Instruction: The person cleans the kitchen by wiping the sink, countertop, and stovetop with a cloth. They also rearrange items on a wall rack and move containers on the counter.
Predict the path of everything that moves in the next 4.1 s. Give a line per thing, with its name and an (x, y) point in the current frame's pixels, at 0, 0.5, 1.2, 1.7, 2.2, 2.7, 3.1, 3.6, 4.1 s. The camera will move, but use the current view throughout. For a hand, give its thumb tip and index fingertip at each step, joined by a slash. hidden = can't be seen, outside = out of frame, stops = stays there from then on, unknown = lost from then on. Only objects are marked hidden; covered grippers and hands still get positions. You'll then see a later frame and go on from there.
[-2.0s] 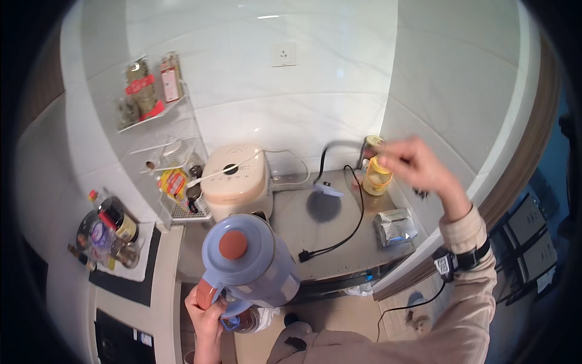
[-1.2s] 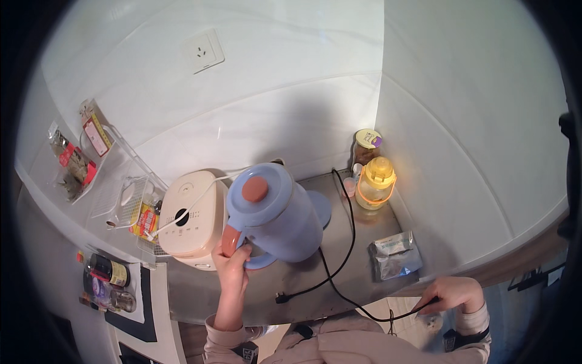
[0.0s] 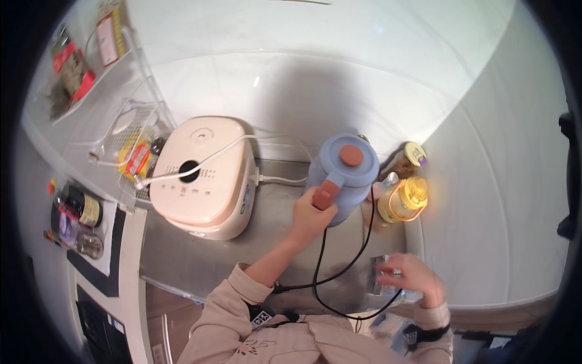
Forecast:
blue electric kettle: (342, 180) (338, 186) (338, 188) (294, 186) (283, 188) (283, 188) (283, 188) (283, 188) (286, 194)
black kettle power plug with cord: (400, 278) hidden hidden hidden hidden (407, 243) (403, 240) (465, 107) (360, 9)
left hand: (334, 204)/(327, 197) (364, 234)/(355, 215) (291, 263)/(289, 251) (277, 266)/(275, 252) (271, 269)/(270, 256) (286, 273)/(290, 261) (297, 280)/(302, 269) (262, 202)/(268, 154) (298, 191)/(285, 147)
right hand: (381, 281)/(379, 270) (357, 201)/(355, 198) (361, 215)/(365, 211) (330, 208)/(326, 198) (334, 211)/(339, 176) (407, 283)/(412, 279) (402, 249)/(407, 241) (454, 118)/(466, 117) (361, 13)/(364, 20)

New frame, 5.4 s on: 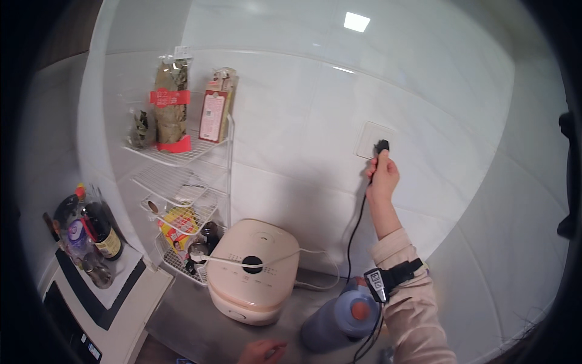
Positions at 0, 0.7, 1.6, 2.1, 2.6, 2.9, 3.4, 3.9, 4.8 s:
blue electric kettle: (341, 320) (341, 320) (341, 320) (341, 321) (350, 317) (359, 304) (359, 295) (355, 293) (340, 287)
left hand: (284, 351)/(285, 344) (284, 351)/(286, 345) (286, 357)/(288, 349) (310, 357)/(304, 335) (339, 357)/(320, 325) (356, 356)/(340, 324) (353, 336)/(332, 307) (341, 325)/(316, 299) (317, 300)/(300, 278)
right hand: (385, 150)/(378, 160) (382, 144)/(392, 152) (375, 264)/(375, 265) (363, 274)/(356, 279) (362, 355)/(378, 323) (368, 331)/(378, 308) (366, 329)/(384, 304) (342, 333)/(375, 302) (337, 328)/(358, 295)

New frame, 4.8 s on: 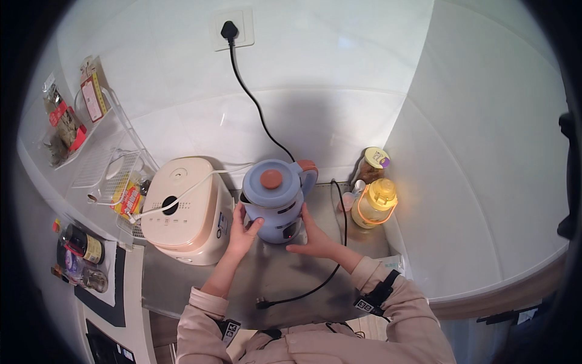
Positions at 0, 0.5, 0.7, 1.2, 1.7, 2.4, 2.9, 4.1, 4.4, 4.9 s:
yellow spouted seasoning pouches: (128, 200) (128, 200) (128, 200) (128, 200) (128, 200) (135, 198) (128, 200) (100, 205) (89, 208) (75, 215)
left hand: (262, 220)/(241, 201) (276, 226)/(258, 209) (270, 261)/(267, 243) (155, 266)/(155, 253) (103, 195)/(93, 191) (152, 221)/(147, 216) (151, 213)/(138, 211) (145, 211)/(140, 207) (144, 212)/(133, 210) (160, 228)/(158, 229)
right hand: (288, 248)/(306, 203) (305, 237)/(310, 196) (304, 233)/(307, 195) (320, 235)/(317, 217) (254, 264)/(248, 240) (276, 256)/(274, 241) (280, 252)/(279, 240) (228, 250)/(222, 234) (209, 258)/(201, 237) (210, 264)/(199, 244)

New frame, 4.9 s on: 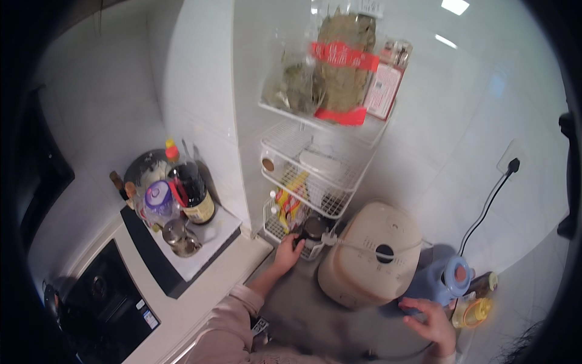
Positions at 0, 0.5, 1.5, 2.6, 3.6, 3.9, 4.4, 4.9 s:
small clear plastic bag of leaves: (293, 82) (293, 82) (268, 57) (297, 268) (305, 249) (315, 265) (310, 301) (308, 308)
left hand: (303, 241)/(296, 238) (288, 130)/(268, 100) (224, 22)/(231, 36) (279, 226)/(281, 199) (297, 210)/(297, 189) (276, 255)/(278, 239) (316, 251)/(319, 270) (323, 292)/(326, 284)
right hand: (404, 323)/(406, 304) (438, 201)/(430, 167) outside (337, 116)/(336, 117) (356, 262)/(356, 245) (374, 249)/(372, 245) (322, 296)/(323, 293) (331, 274)/(335, 274)

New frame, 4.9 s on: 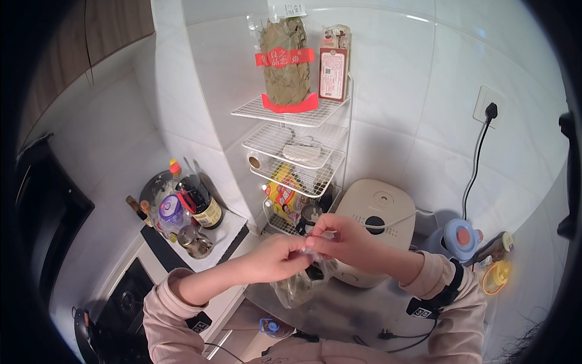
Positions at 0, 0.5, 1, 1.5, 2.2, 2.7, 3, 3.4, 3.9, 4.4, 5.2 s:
small clear plastic bag of leaves: (301, 282) (307, 267) (305, 280) (318, 246) (294, 251) (300, 215) (305, 243) (308, 241) (309, 237) (301, 242) (306, 246)
left hand: (308, 263)/(312, 256) (310, 242)/(305, 240) (309, 238)/(314, 246) (277, 227)/(279, 227) (300, 251)/(301, 231) (300, 244)/(304, 229) (299, 235)/(300, 224) (295, 224)/(293, 217) (302, 233)/(304, 228) (301, 217)/(297, 221) (295, 215)/(302, 218)
right hand: (309, 243)/(315, 244) (315, 236)/(308, 223) (321, 257)/(311, 241) (353, 222)/(358, 228) (310, 256)/(312, 249) (302, 266)/(304, 262) (319, 241)/(322, 245) (318, 198)/(325, 193) (315, 222)/(314, 218) (305, 226)/(309, 217) (310, 219)/(312, 216)

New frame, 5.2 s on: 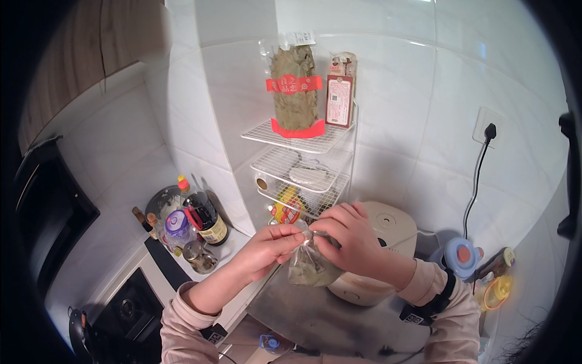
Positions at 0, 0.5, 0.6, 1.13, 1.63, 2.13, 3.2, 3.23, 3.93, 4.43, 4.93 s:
small clear plastic bag of leaves: (311, 265) (305, 257) (301, 249) (275, 223) (229, 108) (329, 35) (264, 101) (262, 107) (286, 114) (286, 114) (288, 99)
large red-banded pouch of bay leaves: (295, 89) (295, 89) (295, 89) (297, 90) (369, 46) (379, 30) (295, 85) (292, 89) (289, 54) (297, 77) (287, 67)
small red-trimmed pouch of seeds: hidden hidden hidden hidden (288, 103) (288, 103) (225, 105) (222, 106) (205, 117) (221, 116) (240, 103)
left hand: (301, 236)/(307, 239) (287, 229)/(288, 216) (283, 228)/(276, 200) (265, 242)/(254, 204) (224, 112)/(216, 98) (290, 31)/(290, 35) (238, 112)/(225, 103) (234, 114)/(221, 106) (220, 125)/(209, 116) (233, 122)/(222, 114) (249, 112)/(238, 100)
right hand: (315, 240)/(318, 237) (323, 240)/(329, 242) (323, 238)/(328, 237) (308, 96)/(323, 80) (375, 63)/(385, 51) (407, 27)/(390, 29) (306, 81)/(304, 80) (301, 83)/(300, 82) (296, 67)/(305, 54) (297, 91)/(323, 87) (306, 98)/(306, 87)

